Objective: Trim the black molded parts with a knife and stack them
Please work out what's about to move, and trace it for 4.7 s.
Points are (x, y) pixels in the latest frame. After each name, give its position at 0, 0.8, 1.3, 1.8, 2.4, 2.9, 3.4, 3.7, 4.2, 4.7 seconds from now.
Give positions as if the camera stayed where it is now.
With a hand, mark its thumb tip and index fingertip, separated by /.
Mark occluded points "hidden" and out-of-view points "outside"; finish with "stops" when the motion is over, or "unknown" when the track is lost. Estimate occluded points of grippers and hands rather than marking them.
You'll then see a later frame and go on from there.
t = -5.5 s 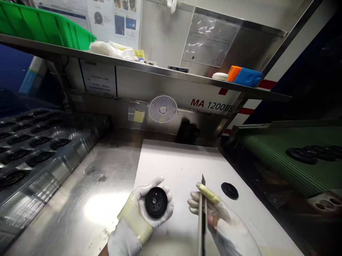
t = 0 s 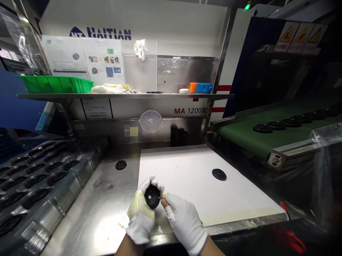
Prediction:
utility knife: (162, 198) (161, 197) (157, 200) (160, 196) (158, 201) (160, 201) (157, 204) (160, 199) (159, 203) (158, 205)
black molded disc: (152, 196) (156, 188) (152, 191) (150, 193) (151, 192) (154, 192) (155, 191) (154, 192) (153, 194) (153, 195)
left hand: (152, 178)/(152, 177) (154, 177)/(152, 177) (148, 180)/(147, 176) (147, 183)/(148, 179) (149, 184)/(150, 174) (150, 179)/(151, 178) (151, 180)/(150, 177) (151, 183)/(153, 176) (150, 185)/(153, 176) (149, 186)/(151, 177)
right hand: (164, 199)/(164, 206) (164, 198)/(164, 205) (159, 202)/(158, 210) (162, 197)/(160, 204) (160, 201)/(158, 205) (161, 205)/(160, 212) (160, 206)/(160, 212) (163, 202)/(161, 206) (162, 205)/(160, 210) (161, 208)/(159, 212)

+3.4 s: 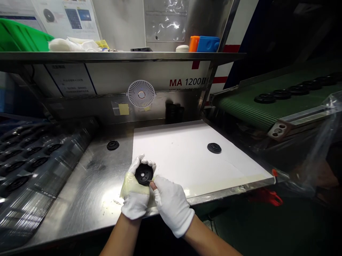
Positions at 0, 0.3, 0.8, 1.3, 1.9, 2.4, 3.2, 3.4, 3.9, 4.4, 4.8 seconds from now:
utility knife: (151, 181) (153, 176) (153, 181) (152, 182) (155, 182) (155, 184) (165, 192) (176, 185) (151, 204) (162, 193) (155, 189)
black molded disc: (144, 174) (142, 176) (143, 177) (143, 177) (145, 178) (146, 178) (140, 178) (139, 179) (140, 183) (146, 186) (140, 193)
left hand: (142, 160)/(141, 157) (142, 163)/(144, 155) (141, 165)/(145, 155) (141, 166)/(143, 156) (143, 165)/(145, 158) (143, 165)/(144, 158) (135, 166)/(137, 161) (133, 166)/(136, 162) (136, 166)/(137, 164) (146, 178)/(148, 166) (144, 182)/(144, 179)
right hand: (154, 183)/(154, 189) (156, 180)/(155, 182) (155, 182)/(154, 186) (155, 185)/(153, 188) (157, 185)/(156, 189) (158, 187)/(156, 191) (160, 205)/(164, 195) (181, 193)/(173, 176) (155, 204)/(160, 215) (162, 195)/(157, 202) (165, 196)/(156, 181)

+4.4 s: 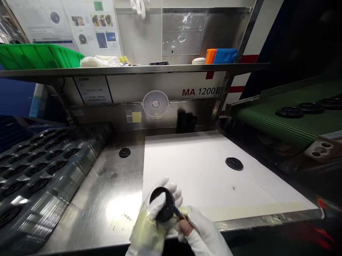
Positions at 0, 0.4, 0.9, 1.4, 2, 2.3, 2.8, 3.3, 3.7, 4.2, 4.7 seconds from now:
utility knife: (181, 215) (174, 210) (170, 217) (169, 222) (182, 223) (185, 234) (217, 188) (216, 233) (222, 230) (217, 236) (214, 231)
black molded disc: (162, 204) (156, 212) (157, 213) (156, 214) (157, 220) (159, 219) (165, 210) (164, 220) (171, 223) (170, 228) (170, 228)
left hand: (162, 194)/(163, 181) (160, 199)/(159, 195) (160, 204)/(157, 197) (163, 211)/(155, 199) (163, 206)/(168, 206) (163, 208)/(169, 205) (154, 196)/(162, 188) (157, 197)/(160, 201) (158, 193)/(165, 195) (161, 198)/(167, 203) (161, 198)/(168, 205)
right hand: (182, 219)/(174, 225) (186, 220)/(175, 201) (189, 228)/(170, 208) (188, 235)/(169, 212) (194, 229)/(175, 215) (196, 237)/(176, 228) (218, 182)/(214, 166) (181, 215)/(174, 210) (178, 222)/(182, 230) (178, 223)/(178, 229) (174, 222)/(176, 226)

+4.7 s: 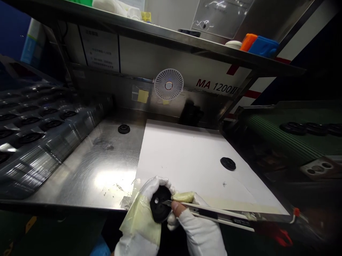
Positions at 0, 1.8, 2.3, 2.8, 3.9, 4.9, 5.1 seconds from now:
utility knife: (209, 214) (308, 192) (293, 119) (195, 154) (173, 181) (164, 182) (163, 182)
black molded disc: (161, 203) hidden hidden (117, 131) stops
black molded disc: (293, 129) (293, 129) (240, 149) (185, 170) (150, 181) (156, 178) (156, 176)
right hand: (171, 199)/(169, 203) (269, 164)/(254, 153) (293, 117)/(298, 114) (195, 162)/(193, 166) (175, 183)/(170, 191) (169, 185)/(164, 186) (167, 186)/(164, 188)

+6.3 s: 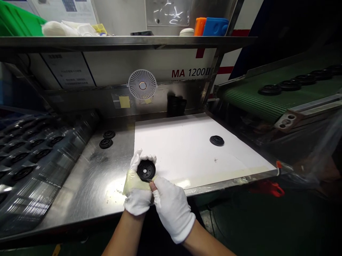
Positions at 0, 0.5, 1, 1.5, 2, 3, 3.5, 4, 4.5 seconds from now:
utility knife: (149, 181) (152, 180) (152, 183) (152, 184) (152, 187) hidden hidden hidden (161, 154)
black molded disc: (146, 170) (148, 171) (148, 173) (148, 173) (146, 172) (119, 155) (104, 148) (91, 142) (91, 142)
black molded disc: (270, 90) (270, 90) (270, 90) (270, 90) (270, 90) (270, 90) (235, 116) (196, 144) (154, 174)
left hand: (140, 157)/(139, 152) (143, 158)/(143, 153) (143, 159)/(143, 153) (143, 159)/(143, 152) (143, 159)/(145, 152) (126, 148)/(126, 141) (114, 144)/(115, 138) (114, 135)/(114, 131) (151, 156)/(154, 154)
right hand: (155, 183)/(155, 190) (157, 183)/(156, 190) (157, 185)/(158, 194) (158, 186)/(157, 194) (158, 188)/(158, 198) (226, 133)/(229, 114) unknown

